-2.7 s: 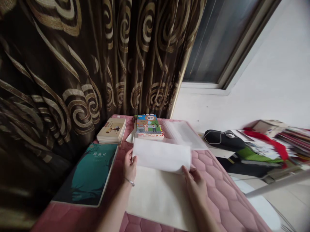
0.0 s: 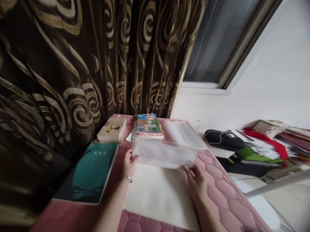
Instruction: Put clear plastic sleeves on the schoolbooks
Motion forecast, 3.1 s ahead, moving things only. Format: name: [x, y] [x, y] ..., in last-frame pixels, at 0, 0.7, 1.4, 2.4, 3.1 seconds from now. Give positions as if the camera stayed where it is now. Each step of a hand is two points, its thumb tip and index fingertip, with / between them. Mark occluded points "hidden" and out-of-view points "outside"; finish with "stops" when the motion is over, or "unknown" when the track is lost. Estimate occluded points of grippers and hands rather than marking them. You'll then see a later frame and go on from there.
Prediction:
left hand: [140, 155]/[134, 151] [139, 154]/[133, 157] [138, 154]/[133, 158] [140, 159]/[136, 157] [138, 158]/[134, 152]

